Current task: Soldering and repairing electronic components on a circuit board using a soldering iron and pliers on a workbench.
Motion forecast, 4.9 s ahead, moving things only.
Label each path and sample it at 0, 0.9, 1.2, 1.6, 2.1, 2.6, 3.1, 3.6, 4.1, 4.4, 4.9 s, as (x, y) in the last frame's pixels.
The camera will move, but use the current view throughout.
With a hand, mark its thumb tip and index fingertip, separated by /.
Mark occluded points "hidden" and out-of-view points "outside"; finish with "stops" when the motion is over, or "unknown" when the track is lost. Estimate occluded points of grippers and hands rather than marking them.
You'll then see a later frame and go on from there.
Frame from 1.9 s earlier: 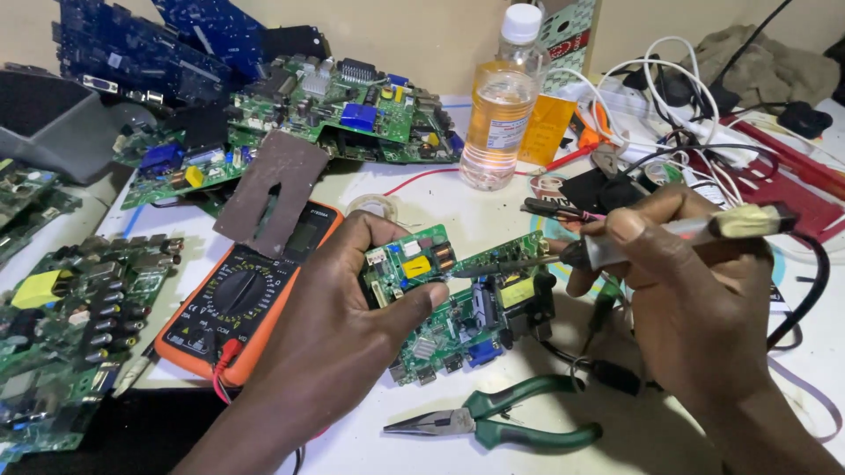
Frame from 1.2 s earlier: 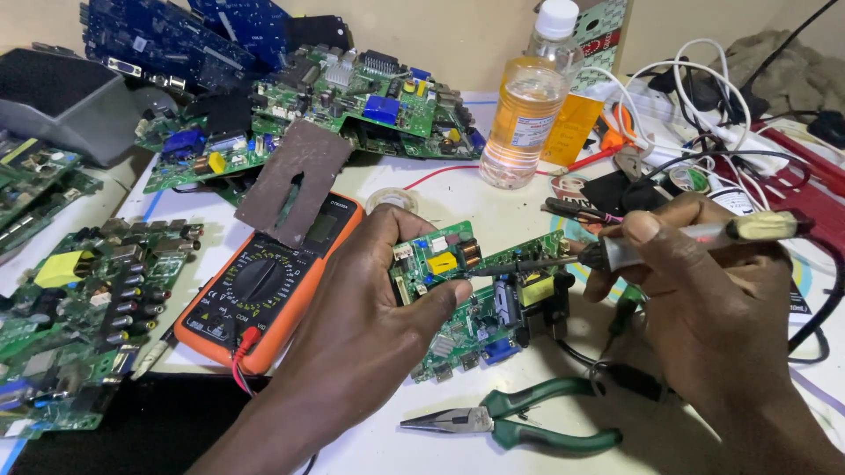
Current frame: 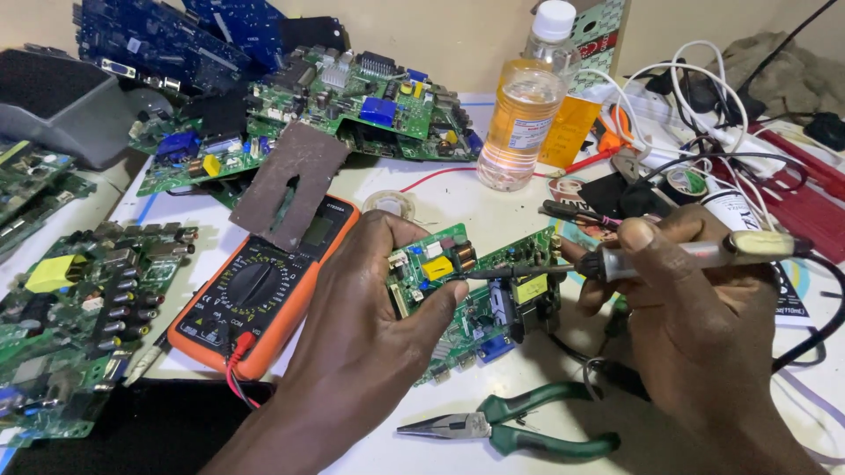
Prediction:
soldering iron: (634, 263) (740, 190) (618, 226) (634, 227) (640, 225) (638, 223) (641, 225) (651, 221) (705, 217) (730, 219) (724, 218)
green circuit board: (469, 303) (470, 290) (489, 305) (495, 310) (496, 311) (497, 316) (499, 321) (498, 303) (519, 257) (523, 259) (529, 258)
left hand: (461, 278)/(429, 249) (448, 262)/(415, 227) (468, 282)/(441, 235) (476, 281)/(462, 233) (477, 280)/(467, 230) (437, 262)/(459, 230) (471, 272)/(464, 231) (473, 276)/(471, 240) (498, 345)/(463, 375) (493, 362)/(452, 397) (466, 316)/(452, 339)
right hand: (635, 227)/(651, 251) (745, 173)/(714, 161) (558, 260)/(567, 201) (572, 264)/(586, 200) (579, 267)/(601, 195) (581, 258)/(599, 193) (582, 260)/(601, 194) (588, 263)/(616, 189) (666, 310)/(692, 200) (702, 297)/(719, 198) (715, 296)/(720, 195)

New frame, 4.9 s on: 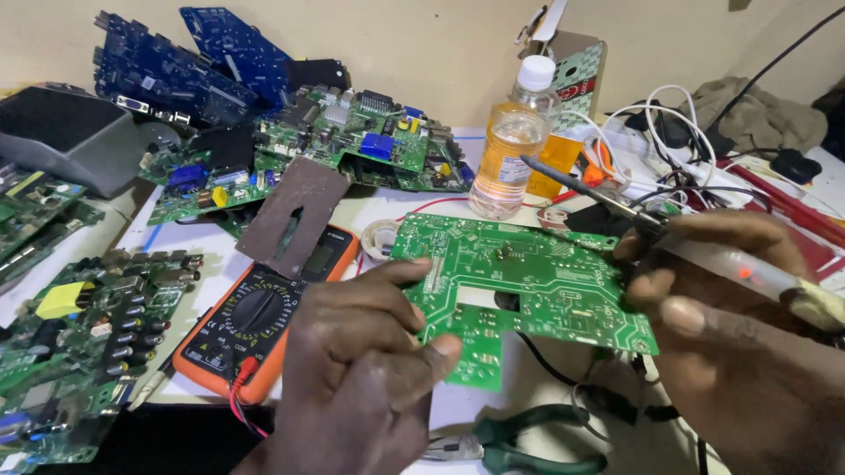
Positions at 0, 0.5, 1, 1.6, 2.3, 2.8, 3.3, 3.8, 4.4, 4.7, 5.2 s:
soldering iron: (687, 251) (840, 221) outside (604, 194) (674, 187) (645, 216) (660, 192) (706, 184) (542, 305) (597, 270) (734, 260)
green circuit board: (512, 290) (450, 276) (476, 283) stops
green-handled pliers: (494, 445) (494, 445) (494, 445) (494, 445) (494, 445) (494, 445) (494, 445) (494, 445) (503, 387) (548, 330) (704, 229)
brown sandpaper piece: (293, 216) (293, 216) (293, 216) (293, 201) (421, 269) (426, 276) (449, 297) (387, 288) (315, 277) stops
left hand: (459, 339)/(447, 361) (397, 318)/(421, 318) (469, 334)/(477, 291) (305, 208)/(291, 187) (440, 299)/(443, 269) (449, 308)/(453, 257) (463, 337)/(476, 279) (433, 345)/(418, 277) (493, 389)/(496, 373) (438, 289)/(462, 299) (487, 448)/(491, 454)
right hand: (681, 321)/(683, 230) outside/(832, 175) outside (629, 181)/(585, 179) (672, 181)/(682, 183) (609, 223)/(618, 211) (650, 173)/(683, 198) (717, 178)/(686, 162) (522, 463)/(526, 366) (566, 351)/(579, 335) (648, 246)/(665, 245)

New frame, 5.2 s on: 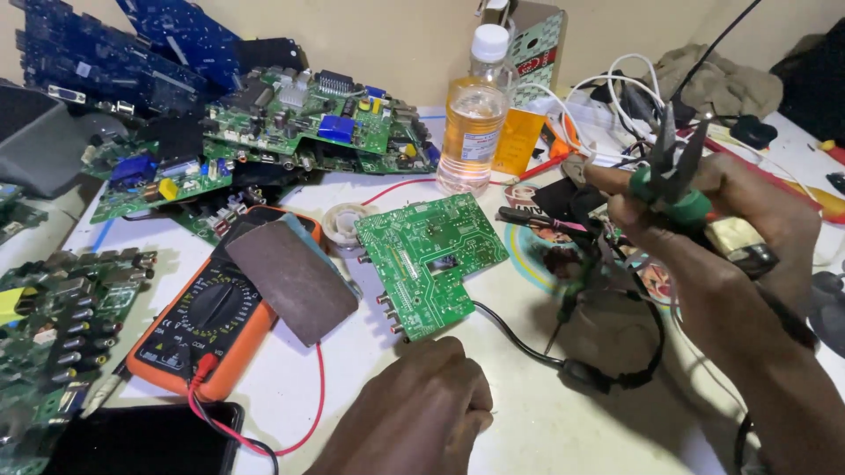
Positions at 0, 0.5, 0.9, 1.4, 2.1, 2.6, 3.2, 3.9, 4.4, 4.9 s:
soldering iron: (700, 218) (654, 211) (576, 227) (592, 243) (597, 244) (605, 253) (564, 252) (624, 243) (633, 263) (622, 229)
green-handled pliers: (669, 189) (635, 204) (529, 267) (529, 288) (537, 297) (530, 298) (514, 306) (524, 281) (512, 295) (527, 278)
left hand: (469, 421)/(474, 427) (484, 348)/(481, 321) (436, 286)/(425, 275) (437, 287)/(431, 277) (442, 296)/(436, 273) (440, 298)/(431, 282) (431, 297)/(429, 280) (403, 269)/(412, 257) (411, 281)/(429, 254) (407, 278)/(422, 262)
right hand: (617, 209)/(633, 208) (580, 237)/(567, 216) (541, 302)/(520, 255) (535, 303)/(553, 302) (539, 317)/(564, 309) (559, 330)/(546, 304) (522, 329)/(520, 316) (539, 298)/(545, 294) (539, 304)/(550, 306) (573, 306)/(574, 288)

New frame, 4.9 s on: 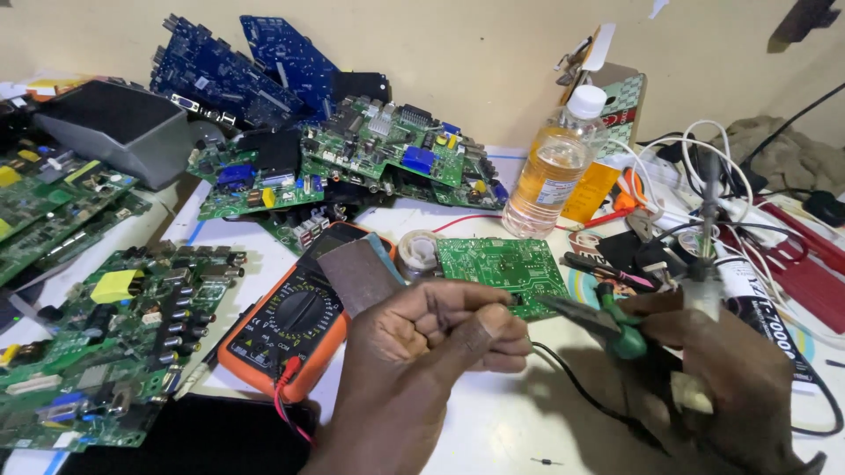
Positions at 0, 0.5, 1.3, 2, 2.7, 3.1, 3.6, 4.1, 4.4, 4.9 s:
soldering iron: (702, 293) (670, 287) (655, 356) (658, 336) (672, 326) (671, 324) (631, 317) (621, 333) (610, 330) (619, 330)
green-handled pliers: (618, 330) (552, 440) stops
small black diode: (512, 301) (490, 292) (482, 294) (481, 300) (483, 296) (481, 296) (481, 300) (553, 358) (559, 366) (553, 361)
left hand: (497, 314)/(506, 299) (485, 305)/(478, 286) (484, 308)/(474, 293) (478, 305)/(474, 302) (477, 301)/(478, 295) (476, 303)/(479, 297) (478, 304)/(475, 290) (540, 373)/(555, 364) (544, 376)/(551, 374) (537, 367)/(545, 366)
right hand: (647, 362)/(644, 343) (663, 356)/(614, 285) (649, 326)/(636, 354) (669, 347)/(646, 303) (708, 344)/(674, 307) (701, 340)/(670, 298) (592, 368)/(579, 322) (571, 368)/(589, 339) (588, 380)/(590, 348) (567, 376)/(584, 357)

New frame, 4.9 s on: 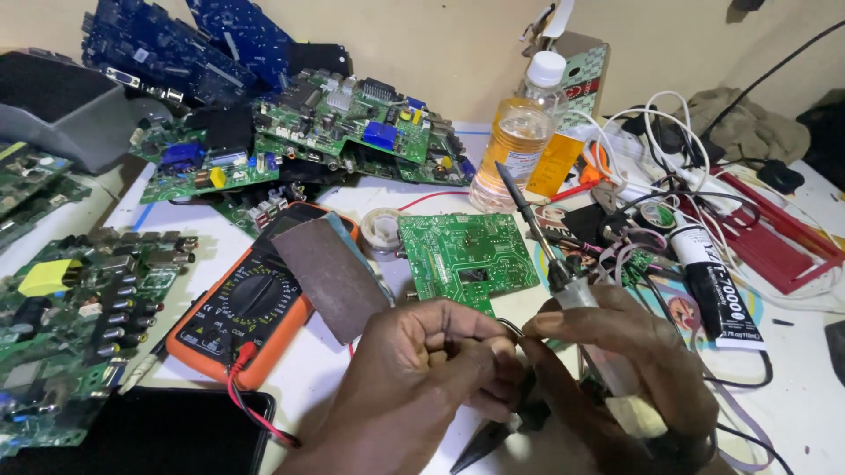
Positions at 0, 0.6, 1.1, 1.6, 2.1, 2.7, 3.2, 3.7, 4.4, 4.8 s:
soldering iron: (581, 303) (562, 325) (536, 354) (574, 307) (573, 311) (588, 297) (658, 257) (712, 248) (739, 261) (755, 248)
green circuit board: (465, 261) (465, 261) (465, 261) (465, 261) (465, 261) (465, 261) (473, 264) (551, 318) (517, 286) (504, 281)
small black diode: (518, 338) hidden hidden (501, 346) (499, 342) (519, 333) (583, 276) (601, 270) (629, 259) (626, 232)
left hand: (502, 345)/(511, 343) (506, 345)/(513, 342) (483, 347)/(507, 340) (478, 362)/(498, 352) (476, 349)/(496, 329) (510, 342)/(522, 319) (488, 283)/(448, 197) (599, 409)/(579, 405) (473, 337)/(455, 223) (477, 320)/(393, 239)
right hand: (531, 352)/(547, 332) (529, 349)/(529, 342) (510, 385)/(504, 373) (524, 348)/(546, 311) (518, 347)/(547, 302) (525, 344)/(552, 295) (587, 294)/(626, 244) (659, 269)/(687, 228) (649, 270)/(711, 255) (656, 258)/(721, 242)

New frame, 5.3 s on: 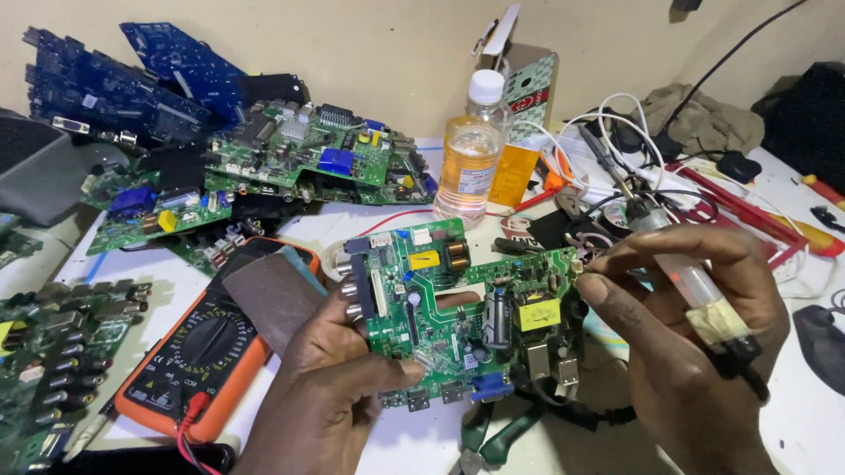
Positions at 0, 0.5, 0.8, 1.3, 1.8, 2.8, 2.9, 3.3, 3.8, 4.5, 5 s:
soldering iron: (671, 253) (652, 258) (644, 256) (616, 269) (570, 301) (536, 310) (541, 309) (552, 319) (601, 277) (467, 285) (553, 260)
green circuit board: (465, 314) (467, 321) (468, 319) (450, 364) (451, 382) (445, 367) (447, 370) (462, 369) (406, 373) (397, 416) (393, 465)
small black diode: (578, 270) (570, 274) (564, 272) (540, 293) (494, 343) hidden hidden hidden hidden hidden (454, 323)
left hand: (424, 359)/(408, 258) (416, 343)/(393, 278) (417, 340)/(411, 265) (443, 329)/(387, 277) (460, 342)/(451, 292) (454, 355)/(460, 310) (465, 363)/(449, 311) (473, 386)/(457, 339) (410, 350)/(361, 251) (423, 394)/(425, 316) (454, 345)/(462, 317)
right hand: (589, 285)/(649, 250) (574, 284)/(624, 245) (570, 284)/(619, 245) (549, 304)/(595, 257) (499, 348)/(533, 302) (484, 354)/(501, 298) (484, 356)/(510, 301) (519, 363)/(529, 309) (574, 282)/(559, 255) (503, 375)/(452, 328) (475, 339)/(529, 301)

